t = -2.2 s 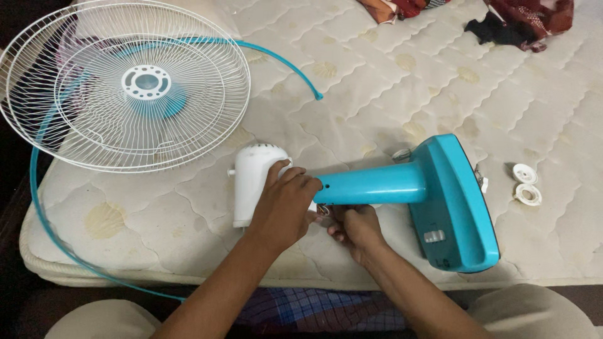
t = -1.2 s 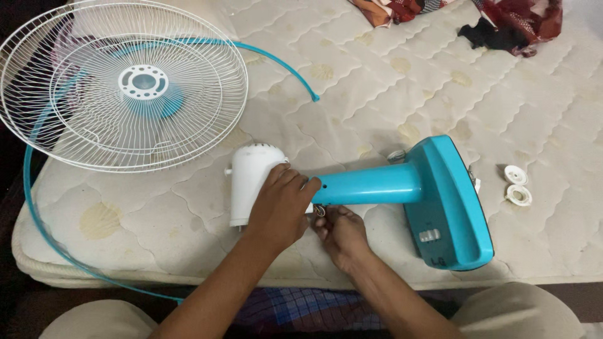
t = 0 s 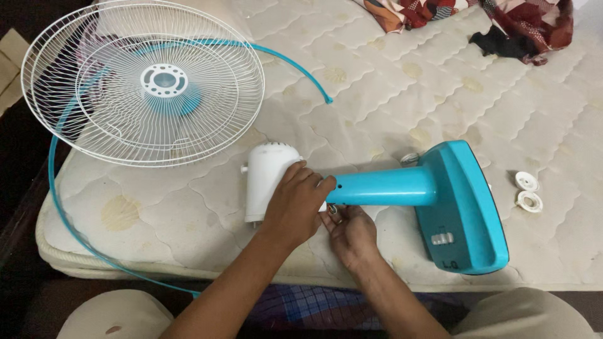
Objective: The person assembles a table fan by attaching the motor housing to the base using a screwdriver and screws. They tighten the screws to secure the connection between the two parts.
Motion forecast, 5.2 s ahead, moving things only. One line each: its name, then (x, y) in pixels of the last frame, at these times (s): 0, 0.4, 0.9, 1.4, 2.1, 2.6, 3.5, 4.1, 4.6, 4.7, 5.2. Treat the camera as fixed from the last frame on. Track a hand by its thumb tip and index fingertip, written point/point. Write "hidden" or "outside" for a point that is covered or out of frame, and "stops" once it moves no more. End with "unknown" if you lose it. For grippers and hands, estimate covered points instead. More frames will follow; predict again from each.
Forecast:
left hand: (314, 207)/(332, 182) (312, 208)/(332, 184) (312, 208)/(330, 184) (313, 211)/(333, 184) (314, 210)/(332, 186) (315, 214)/(334, 187) (319, 219)/(330, 192) (329, 205)/(331, 192) (333, 192)/(330, 191) (333, 190)/(331, 192) (331, 186)/(329, 188)
right hand: (351, 203)/(339, 195) (354, 202)/(348, 198) (349, 206)/(345, 200) (347, 205)/(344, 200) (339, 207)/(334, 201) (331, 209)/(329, 204) (337, 206)/(348, 204) (344, 211)/(345, 198) (348, 199)/(341, 197) stops

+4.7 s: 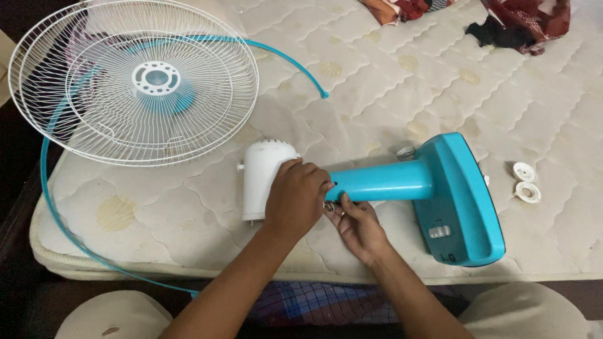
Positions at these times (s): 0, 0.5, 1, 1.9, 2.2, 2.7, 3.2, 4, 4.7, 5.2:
left hand: (330, 185)/(327, 186) (327, 181)/(326, 183) (328, 181)/(329, 182) (329, 182)/(327, 183) (327, 182)/(325, 182) (328, 182)/(328, 182) (323, 182)/(329, 179) (323, 183)/(329, 179) (327, 183)/(329, 177) (327, 183)/(333, 176)
right hand: (345, 194)/(336, 191) (345, 194)/(336, 192) (344, 195)/(337, 193) (343, 196)/(337, 193) (343, 196)/(337, 194) (343, 196)/(336, 193) (343, 196)/(336, 195) (343, 197)/(335, 195) (343, 193)/(337, 188) (528, 159)/(522, 157)

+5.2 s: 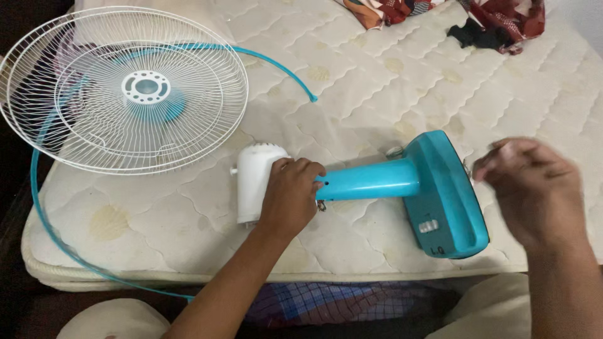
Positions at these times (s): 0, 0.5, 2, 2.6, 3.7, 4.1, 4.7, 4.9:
small white wing knob: hidden hidden (347, 177) (341, 177) (321, 185) stops
left hand: (317, 185)/(322, 177) (332, 197)/(333, 178) (324, 207)/(321, 182) (324, 207)/(321, 181) (318, 207)/(318, 169) stops
right hand: (504, 155)/(499, 152) (463, 187)/(466, 175) (345, 183)/(348, 171) (343, 183)/(344, 171) (320, 203)/(320, 183) (323, 205)/(319, 186) (322, 199)/(323, 185) (325, 197)/(329, 178)

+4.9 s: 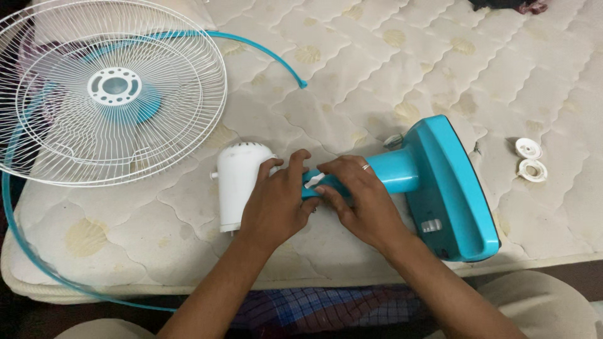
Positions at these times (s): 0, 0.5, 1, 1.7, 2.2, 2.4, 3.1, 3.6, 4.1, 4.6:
left hand: (315, 205)/(307, 155) (318, 205)/(307, 155) (317, 205)/(308, 156) (317, 203)/(308, 156) (308, 196)/(307, 156) (304, 189)/(303, 158) (302, 188)/(306, 160) (312, 190)/(304, 155) (307, 184)/(302, 155) (302, 191)/(304, 154)
right hand: (319, 191)/(322, 171) (329, 178)/(326, 164) (332, 176)/(328, 154) (332, 178)/(328, 156) (324, 186)/(320, 155) (328, 182)/(322, 159) (333, 175)/(326, 172) (331, 173)/(325, 159) (335, 179)/(329, 158) (339, 172)/(327, 162)

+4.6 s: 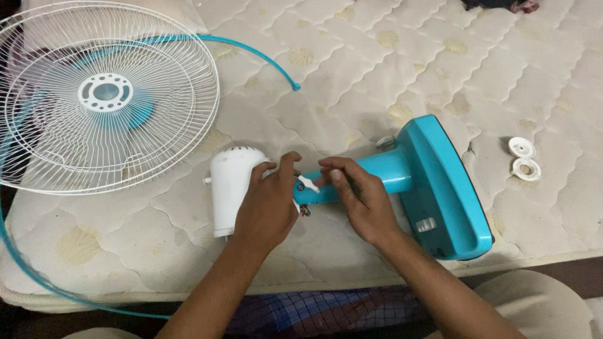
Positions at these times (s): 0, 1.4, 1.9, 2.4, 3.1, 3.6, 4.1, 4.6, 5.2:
left hand: (297, 193)/(299, 157) (315, 199)/(299, 160) (316, 198)/(292, 153) (315, 188)/(298, 163) (305, 189)/(301, 166) (315, 189)/(301, 163) (308, 192)/(306, 177) (314, 187)/(299, 177) (316, 187)/(303, 175)
right hand: (334, 174)/(322, 164) (323, 184)/(312, 160) (317, 195)/(305, 166) (328, 179)/(315, 165) (338, 169)/(324, 175) (322, 185)/(309, 161) (326, 182)/(314, 161) (333, 177)/(318, 173) (329, 178)/(318, 174)

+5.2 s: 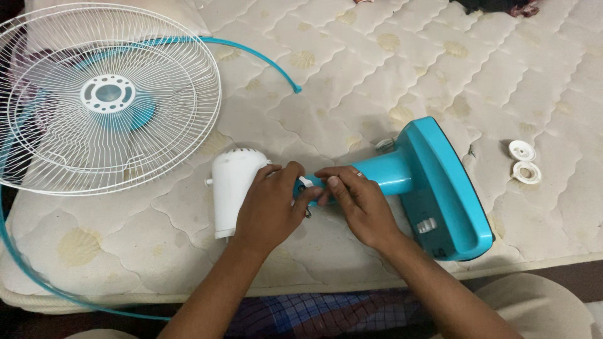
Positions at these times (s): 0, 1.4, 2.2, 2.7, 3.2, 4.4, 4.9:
left hand: (316, 188)/(303, 176) (311, 187)/(302, 185) (322, 195)/(307, 172) (297, 187)/(298, 179) (324, 202)/(298, 180) (311, 191)/(306, 179) (295, 198)/(308, 182)
right hand: (329, 180)/(317, 176) (321, 188)/(312, 176) (332, 179)/(321, 171) (326, 182)/(322, 172) (329, 183)/(319, 179) (326, 210)/(312, 169) (333, 203)/(317, 174)

